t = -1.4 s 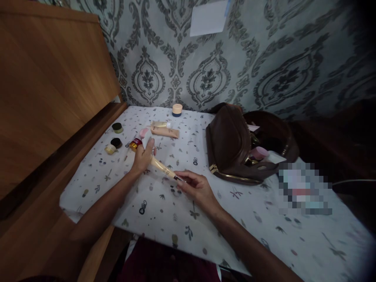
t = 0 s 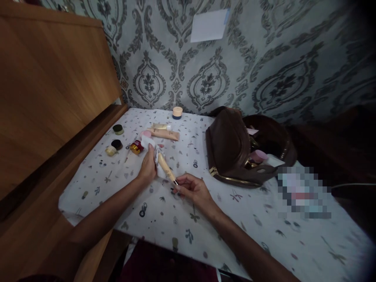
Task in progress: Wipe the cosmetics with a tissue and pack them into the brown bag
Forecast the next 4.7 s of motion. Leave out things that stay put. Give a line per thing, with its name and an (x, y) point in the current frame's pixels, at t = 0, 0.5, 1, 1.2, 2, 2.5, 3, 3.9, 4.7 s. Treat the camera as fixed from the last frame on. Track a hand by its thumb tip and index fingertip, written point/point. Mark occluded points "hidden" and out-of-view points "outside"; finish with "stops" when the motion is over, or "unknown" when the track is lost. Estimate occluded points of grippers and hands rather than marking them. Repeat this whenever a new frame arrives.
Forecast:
white tissue: (165, 161) (161, 163) (179, 171) (175, 168) (177, 172) (178, 174) (173, 167) (203, 149) (254, 140)
slim beige cosmetic tube: (167, 170) (171, 164) (180, 159) (177, 160) (180, 162) (190, 169) (194, 168) (324, 166) (329, 106)
right hand: (174, 186)/(175, 183) (179, 179)/(178, 178) (181, 177)/(183, 177) (178, 182)/(180, 181) (183, 177)/(177, 179) (195, 167)/(193, 169) (202, 164)/(197, 164) (358, 181)/(353, 171) (338, 97)/(329, 111)

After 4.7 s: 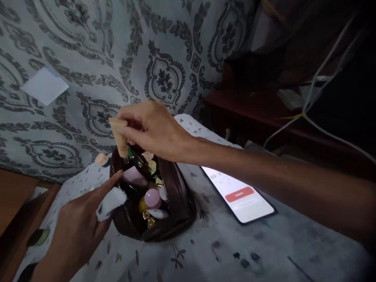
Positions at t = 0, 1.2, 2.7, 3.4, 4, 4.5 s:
white tissue: (111, 203) (114, 201) (67, 222) (53, 255) outside outside
cream tube with white cap: (87, 195) (87, 195) (87, 195) (102, 217) (120, 243) (123, 260)
left hand: (111, 202)/(121, 171) (115, 200)/(122, 172) (71, 201)/(75, 197) (91, 186)/(92, 180) outside/(51, 265) outside
right hand: (118, 126)/(127, 142) (131, 167)/(134, 171) (78, 177)/(108, 173) outside outside/(88, 281) outside

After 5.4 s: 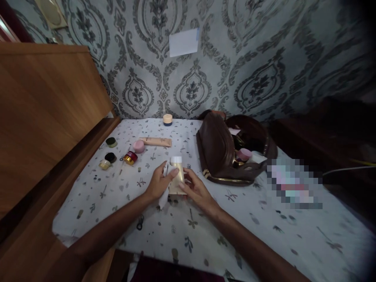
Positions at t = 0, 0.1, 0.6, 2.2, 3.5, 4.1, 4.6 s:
white tissue: (164, 192) (163, 194) (175, 194) hidden (189, 176) (247, 137) (241, 139)
cream tube with white cap: (177, 177) (177, 179) (183, 169) (180, 172) (208, 183) (349, 116) (246, 114)
left hand: (178, 169)/(177, 166) (177, 168)/(178, 172) (190, 181)/(187, 185) unknown
right hand: (177, 183)/(176, 172) (179, 182)/(177, 173) (183, 175)/(182, 161) (175, 187)/(177, 187) (262, 176)/(252, 181) outside (304, 101)/(298, 111)

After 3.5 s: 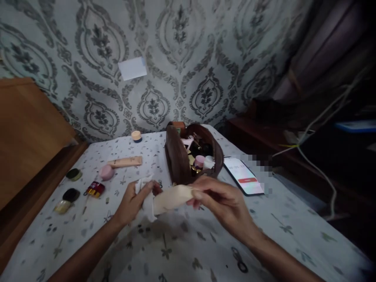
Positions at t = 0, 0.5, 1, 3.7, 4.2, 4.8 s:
white tissue: (147, 199) (193, 147) (190, 149) (181, 132) (182, 137) (181, 132)
cream tube with white cap: (172, 199) (263, 116) (217, 118) hidden hidden hidden
left hand: (153, 180)/(157, 188) (190, 149)/(193, 137) (181, 151)/(197, 140) (184, 132)/(186, 129) (178, 133)/(180, 141) (180, 128)/(182, 133)
right hand: (194, 190)/(190, 196) (288, 114)/(286, 119) (222, 112)/(222, 119) (190, 134)/(193, 137) (187, 126)/(182, 125) (188, 120)/(195, 128)

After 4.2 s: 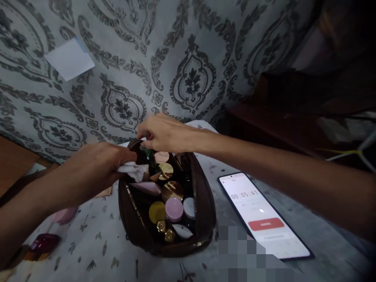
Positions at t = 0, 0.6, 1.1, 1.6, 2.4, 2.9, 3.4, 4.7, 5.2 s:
white tissue: (135, 171) (131, 161) (129, 134) (135, 170) (138, 173) (141, 167) (143, 162) (82, 236) (87, 258)
cream tube with white cap: hidden hidden (167, 128) (157, 130) (149, 150) (149, 146) hidden hidden hidden
left hand: (123, 166)/(131, 177) (126, 156)/(136, 161) (140, 136)/(139, 139) (124, 168)/(147, 159) (129, 170)/(152, 159) (138, 164)/(149, 156) (143, 163)/(149, 160) (88, 222)/(95, 206) (87, 265)/(97, 240)
right hand: (145, 145)/(141, 144) (136, 142)/(154, 152) (171, 118)/(172, 121) (162, 120)/(162, 125) (156, 140)/(151, 145) (154, 140)/(148, 141) (157, 142)/(150, 148) (156, 169)/(149, 166) (138, 183)/(143, 181)

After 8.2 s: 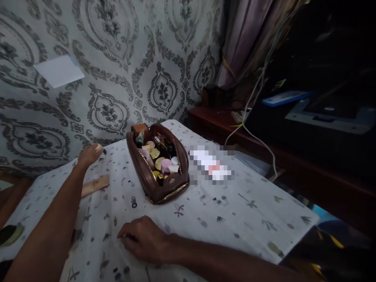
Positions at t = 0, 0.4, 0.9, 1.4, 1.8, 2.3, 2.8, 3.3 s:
white tissue: hidden hidden hidden (111, 248) (85, 247) (90, 244) (95, 240) (84, 248)
blue jar with peach lid: hidden (103, 148) (102, 155) (123, 211) (126, 213) (122, 235) (123, 231) (123, 227)
right hand: (123, 241)/(116, 237) (123, 239)/(116, 237) (121, 236)/(115, 228) (115, 232)/(120, 209) (112, 240)/(120, 210) (107, 274)/(105, 231) (106, 262)/(117, 231) (103, 261)/(114, 218)

